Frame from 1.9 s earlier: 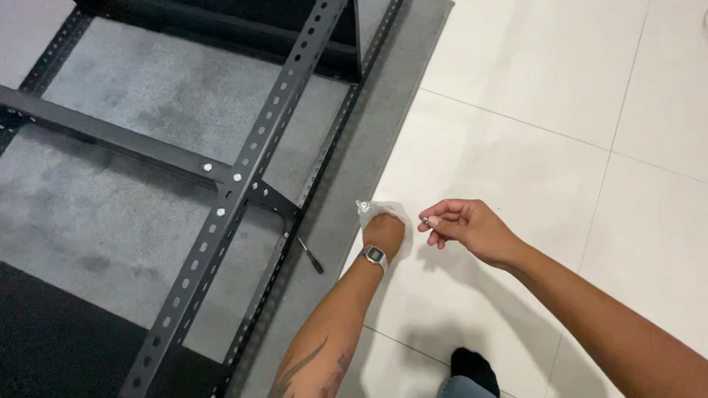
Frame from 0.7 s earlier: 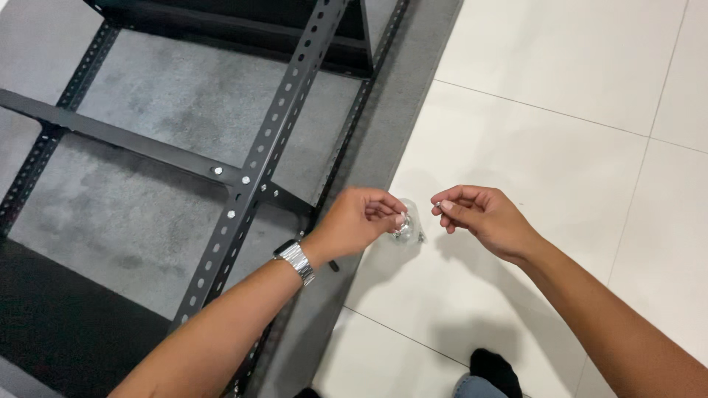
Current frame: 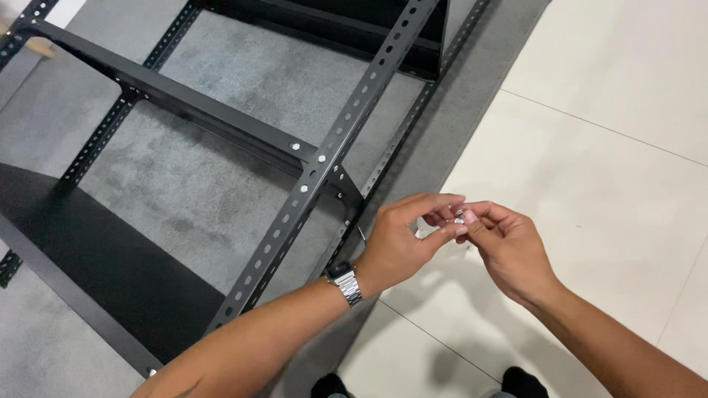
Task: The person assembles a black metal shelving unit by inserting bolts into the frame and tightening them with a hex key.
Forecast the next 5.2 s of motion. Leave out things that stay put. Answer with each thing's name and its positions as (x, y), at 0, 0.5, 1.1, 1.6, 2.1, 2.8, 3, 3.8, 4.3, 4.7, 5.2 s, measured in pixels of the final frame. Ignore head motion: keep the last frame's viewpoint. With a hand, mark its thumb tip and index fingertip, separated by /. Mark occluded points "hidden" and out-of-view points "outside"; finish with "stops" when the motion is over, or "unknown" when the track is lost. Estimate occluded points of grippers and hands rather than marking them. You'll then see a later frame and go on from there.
small silver bolt: (459, 214) (328, 108) (348, 198) (342, 210) (337, 210) hidden hidden (321, 215) (331, 204) stops
small silver nut: (458, 222) (313, 105) (284, 196) (280, 196) (277, 192) hidden hidden (288, 187) (292, 177) (303, 172) (294, 172)
left hand: (463, 225)/(458, 206) (324, 125)/(317, 102) (270, 191)/(278, 196) (272, 189)/(278, 197) (269, 185)/(273, 192) (299, 185)/(308, 191) (307, 186)/(316, 190) (285, 180)/(291, 187) (288, 172)/(294, 179) (297, 171)/(305, 175) (290, 168)/(295, 178)
right hand: (467, 210)/(454, 207) (331, 90)/(327, 112) (352, 193)/(349, 188) (343, 206)/(343, 205) (340, 206)/(339, 204) (333, 220)/(331, 209) (334, 220)/(333, 210) (324, 218)/(324, 209) (336, 208)/(333, 200) stops

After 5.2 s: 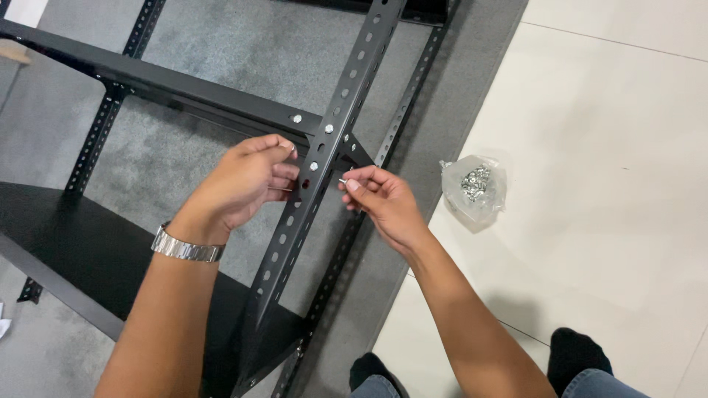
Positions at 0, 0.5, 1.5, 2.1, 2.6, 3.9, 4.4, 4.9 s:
small silver bolt: (343, 181) (335, 178) (333, 177) (331, 176) (331, 178) (330, 174) (330, 175) (340, 181)
small silver nut: (294, 151) (287, 166) (287, 170) (288, 172) (285, 171) (287, 163) (290, 159) (293, 168)
left hand: (289, 148)/(296, 159) (284, 161)/(291, 170) (288, 161)/(294, 174) (286, 169)/(294, 177) (283, 165)/(290, 176) (283, 159)/(290, 165) (282, 153)/(290, 161) (290, 163)/(298, 174)
right hand: (348, 183)/(345, 175) (340, 180)/(337, 172) (330, 175)/(326, 168) (328, 177)/(320, 169) (333, 178)/(334, 165) (319, 181)/(326, 175) (338, 171)/(339, 187) (344, 179)/(341, 171)

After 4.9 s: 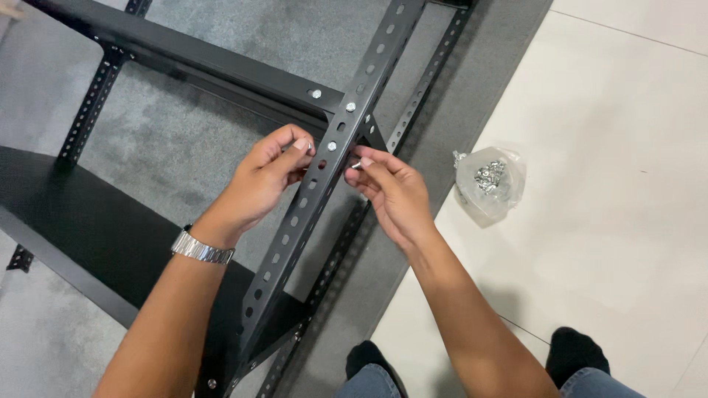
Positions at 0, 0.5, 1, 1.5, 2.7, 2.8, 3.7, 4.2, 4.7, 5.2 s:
small silver bolt: (356, 165) (349, 161) (349, 157) (351, 156) (350, 156) (350, 156) (354, 168) (356, 175) (371, 183) (359, 192)
left hand: (307, 141)/(315, 153) (303, 146)/(311, 156) (308, 151)/(317, 164) (310, 154)/(320, 164) (296, 138)/(305, 144) (298, 137)/(307, 142) (307, 143)/(313, 147) (307, 154)/(315, 142) (279, 127)/(290, 122) (335, 135)/(343, 166)
right hand: (361, 163)/(358, 154) (357, 161)/(352, 154) (356, 157)/(349, 153) (351, 151)/(345, 153) (352, 153)/(346, 163) (349, 153)/(344, 164) (338, 162)/(345, 153) (359, 176)/(359, 168) (378, 186)/(368, 174) (367, 197)/(353, 188)

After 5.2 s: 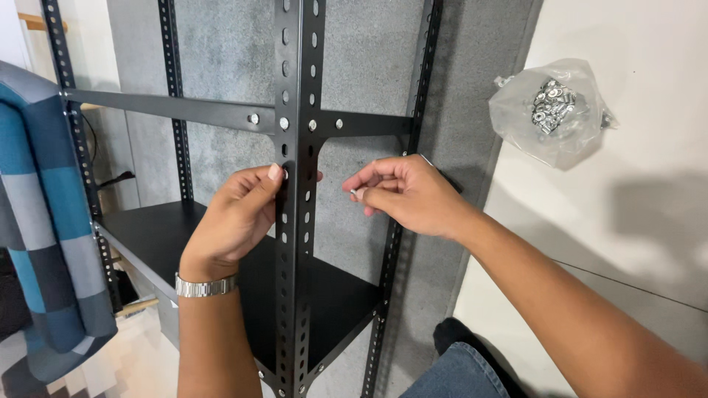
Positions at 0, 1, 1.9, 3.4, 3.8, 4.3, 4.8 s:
small silver bolt: (354, 192) (337, 185) (334, 195) (308, 172) (314, 168) (321, 166) (333, 158)
left hand: (282, 157)/(304, 187) (296, 170)/(306, 186) (301, 167)/(318, 182) (297, 159)/(239, 191) (303, 160)/(240, 189) (305, 156)/(247, 185) (299, 164)/(294, 162)
right hand: (362, 197)/(347, 189) (343, 191)/(335, 181) (341, 194)/(325, 168) (308, 175)/(310, 175) (315, 170)/(328, 162) (316, 173)/(326, 165) (329, 159)/(320, 145)

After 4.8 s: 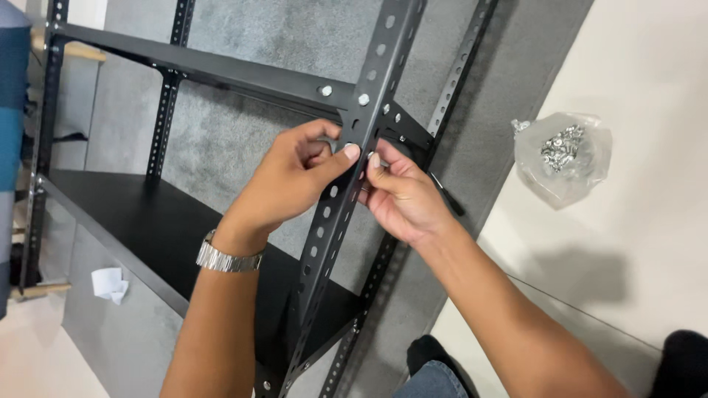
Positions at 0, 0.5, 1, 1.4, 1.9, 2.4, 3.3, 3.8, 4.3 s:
small silver bolt: (371, 157) (381, 152) (380, 153) (382, 154) (385, 151) (390, 155) (387, 158) (381, 150) (384, 150)
left hand: (353, 151)/(347, 148) (356, 172)/(328, 179) (367, 177)/(345, 193) (372, 173)/(360, 179) (364, 177)/(347, 185) (360, 182)/(351, 172) (366, 183)/(356, 173) (366, 177)/(369, 168) (370, 171)/(370, 176)
right hand: (368, 157)/(360, 142) (390, 155)/(379, 147) (383, 155)/(377, 148) (381, 155)/(372, 151) (388, 158)/(376, 152) (389, 155)/(373, 146) (387, 156)/(378, 148) (383, 151)/(377, 149) (379, 150)/(381, 154)

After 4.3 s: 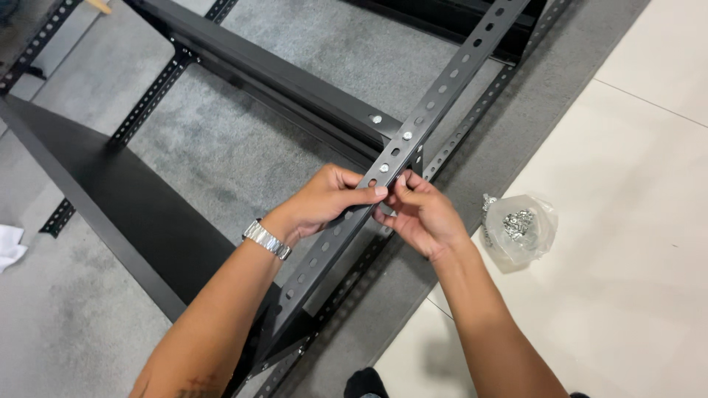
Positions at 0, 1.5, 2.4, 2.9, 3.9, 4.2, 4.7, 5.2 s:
left hand: (390, 192)/(388, 196) (387, 177)/(396, 170) (390, 171)/(394, 169) (348, 157)/(374, 146) (374, 172)/(381, 150) (391, 177)/(395, 164) (388, 176)/(392, 170) (388, 176)/(391, 173)
right hand: (394, 179)/(393, 183) (400, 179)/(405, 171) (407, 173)/(404, 176) (403, 177)/(399, 178) (398, 177)/(389, 180) (403, 177)/(395, 176) stops

